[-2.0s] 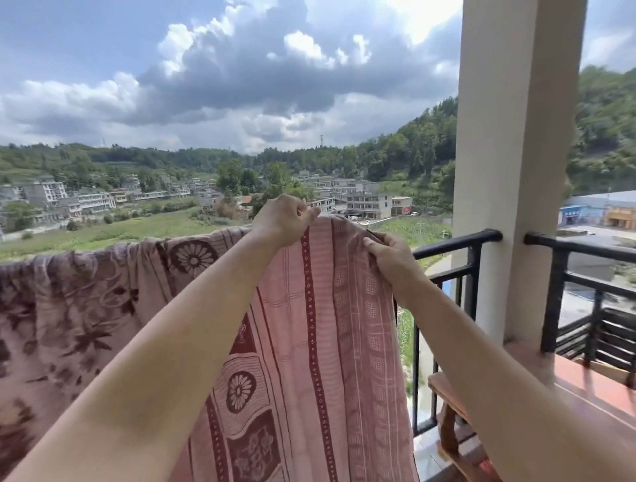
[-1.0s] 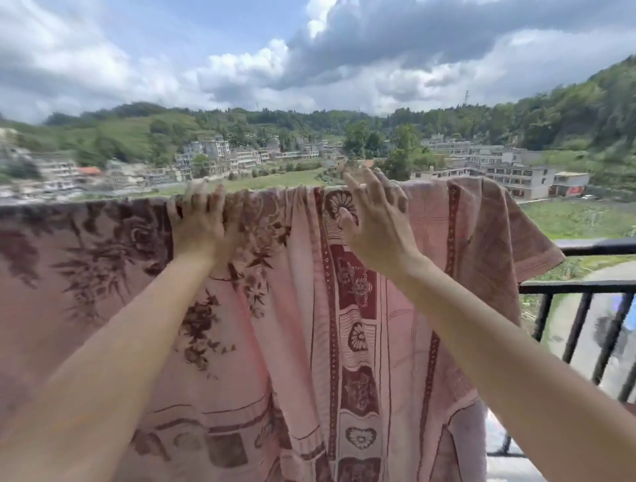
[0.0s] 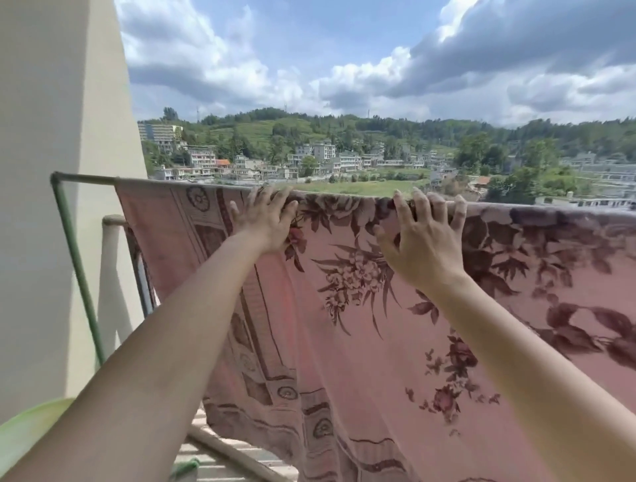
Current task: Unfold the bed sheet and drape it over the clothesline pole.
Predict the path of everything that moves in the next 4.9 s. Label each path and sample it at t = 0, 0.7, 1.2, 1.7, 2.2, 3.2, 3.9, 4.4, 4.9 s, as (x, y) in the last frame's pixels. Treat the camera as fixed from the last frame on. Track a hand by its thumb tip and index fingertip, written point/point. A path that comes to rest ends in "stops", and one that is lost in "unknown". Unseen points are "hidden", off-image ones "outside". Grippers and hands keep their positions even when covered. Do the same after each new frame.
pink floral bed sheet: (378, 328) (232, 284) (165, 256) (95, 239) (84, 238) (72, 237) (87, 251) (90, 253) (114, 264)
left hand: (295, 203)/(287, 185) (171, 196)/(173, 178) (95, 179)/(105, 179) (58, 173)/(68, 167) (61, 190)/(63, 188) (8, 155)/outside (48, 180)/(62, 191) (29, 172)/(26, 167) (73, 173)/(91, 174)
right hand: (381, 228)/(401, 194) (204, 193)/(237, 188) (125, 194)/(145, 177) (77, 186)/(101, 176) (60, 171)/(73, 171) (48, 140)/(56, 142) (46, 171)/(71, 180) (80, 179)/(105, 174) (137, 187)/(162, 173)

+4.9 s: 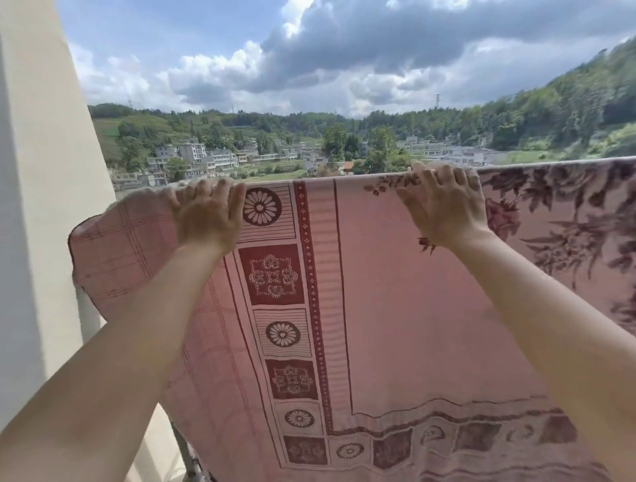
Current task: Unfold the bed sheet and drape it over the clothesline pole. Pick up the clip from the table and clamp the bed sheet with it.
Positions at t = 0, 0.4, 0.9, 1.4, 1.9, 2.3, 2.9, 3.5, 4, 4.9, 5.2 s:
pink floral bed sheet: (397, 318) (534, 312) (562, 283) (562, 283) (562, 283) (562, 283) (562, 283) (562, 283) (562, 283) outside outside
left hand: (241, 184)/(226, 186) (475, 180)/(437, 166) outside outside outside outside outside outside outside outside outside
right hand: (403, 188)/(420, 163) (565, 196)/(579, 153) outside outside outside outside outside outside outside outside outside

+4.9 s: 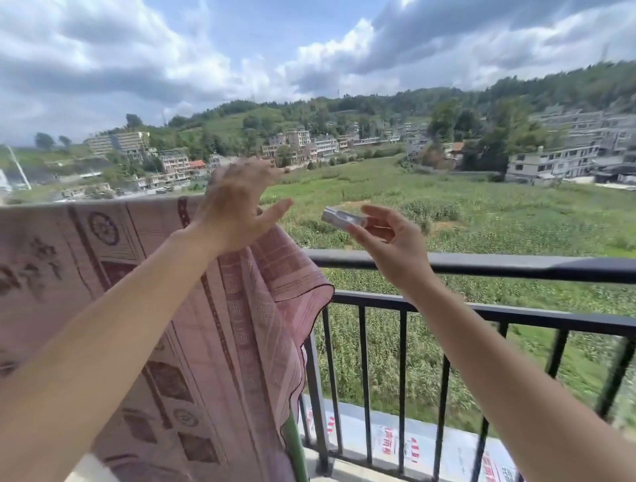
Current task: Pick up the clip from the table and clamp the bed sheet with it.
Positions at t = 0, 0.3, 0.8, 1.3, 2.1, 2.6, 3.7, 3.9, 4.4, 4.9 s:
pink floral bed sheet: (179, 333) (177, 330) (180, 333) (181, 337) hidden hidden (250, 430) (250, 430) (222, 372) (207, 375)
pale blue-grey clip: (343, 219) (308, 222) (291, 244) (278, 243) hidden hidden hidden hidden hidden hidden
left hand: (293, 200)/(280, 174) (279, 233)/(279, 221) (285, 217)/(282, 213) (289, 205)/(283, 203) outside/(578, 423) outside outside outside outside/(301, 467) (302, 472)/(282, 440)
right hand: (349, 231)/(359, 211) (322, 229)/(333, 202) (307, 247)/(316, 234) (292, 245)/(307, 220) outside unknown

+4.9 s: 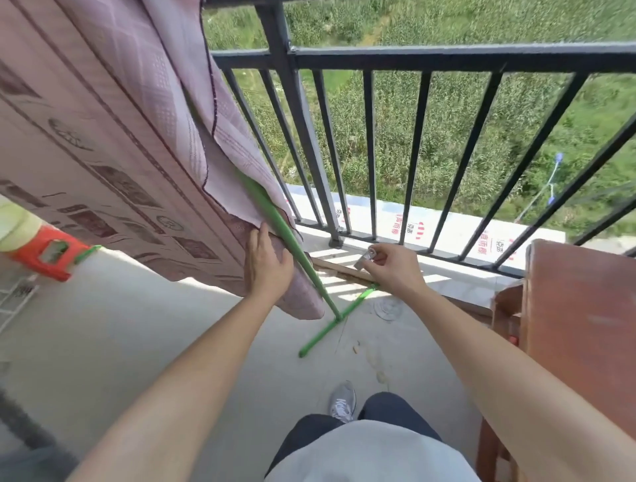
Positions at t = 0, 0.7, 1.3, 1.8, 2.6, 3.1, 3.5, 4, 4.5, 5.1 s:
pink floral bed sheet: (139, 159) (197, 176) (235, 193) (241, 195) (258, 192) (180, 87) stops
pale blue-grey clip: (366, 259) (399, 261) (378, 241) (366, 244) (346, 254) hidden hidden hidden hidden hidden
pale blue-grey clip: hidden hidden hidden hidden hidden hidden outside outside outside (318, 246)
left hand: (285, 250)/(264, 224) (341, 246)/(350, 217) (322, 257)/(307, 223) (327, 240)/(324, 237) (336, 245)/(341, 239) (410, 260)/(410, 239) (555, 430)/(573, 400) outside outside (325, 253)/(314, 247)
right hand: (362, 264)/(366, 260) (395, 265)/(407, 259) (377, 245)/(387, 239) (366, 254)/(373, 247) (340, 262)/(348, 249) (449, 287)/(466, 271) outside outside outside (408, 244)/(432, 219)

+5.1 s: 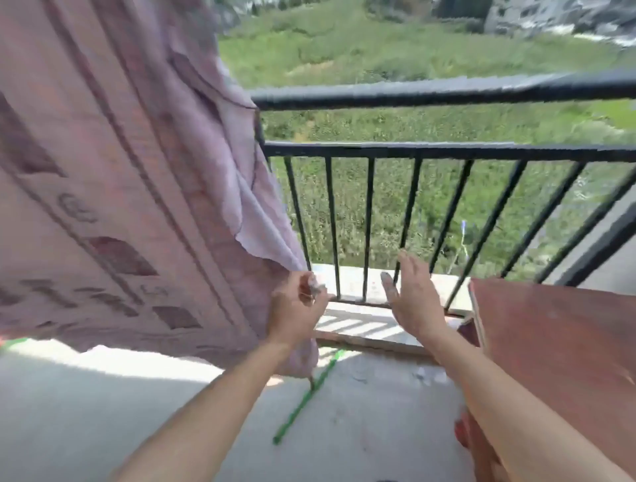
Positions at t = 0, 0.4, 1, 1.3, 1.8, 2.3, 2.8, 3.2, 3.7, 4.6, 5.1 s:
pink floral bed sheet: (139, 199) (139, 199) (139, 199) (139, 199) (139, 199) (139, 199) (139, 199) outside outside outside outside
pale blue-grey clip: (314, 287) outside outside outside outside outside outside outside outside outside outside
left hand: (324, 290)/(316, 285) outside outside outside outside outside outside outside outside outside outside
right hand: (387, 276)/(400, 256) (5, 323)/(20, 302) outside outside outside outside outside outside outside outside outside

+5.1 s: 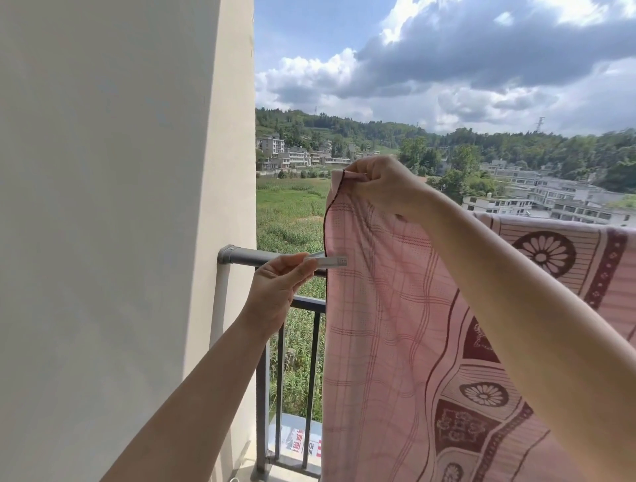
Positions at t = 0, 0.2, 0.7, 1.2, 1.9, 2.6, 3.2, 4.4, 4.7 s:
pink floral bed sheet: (462, 343) (466, 344) (584, 357) (584, 357) (584, 357) (584, 357) (584, 357) hidden hidden
pale blue-grey clip: (327, 262) (350, 276) (340, 315) (340, 315) hidden hidden hidden hidden hidden
left hand: (312, 268)/(311, 259) (332, 279)/(330, 270) (325, 286)/(315, 270) (362, 316)/(345, 271) outside unknown
right hand: (341, 187)/(338, 186) (353, 182)/(346, 183) (338, 181)/(331, 164) (437, 290)/(464, 249) unknown

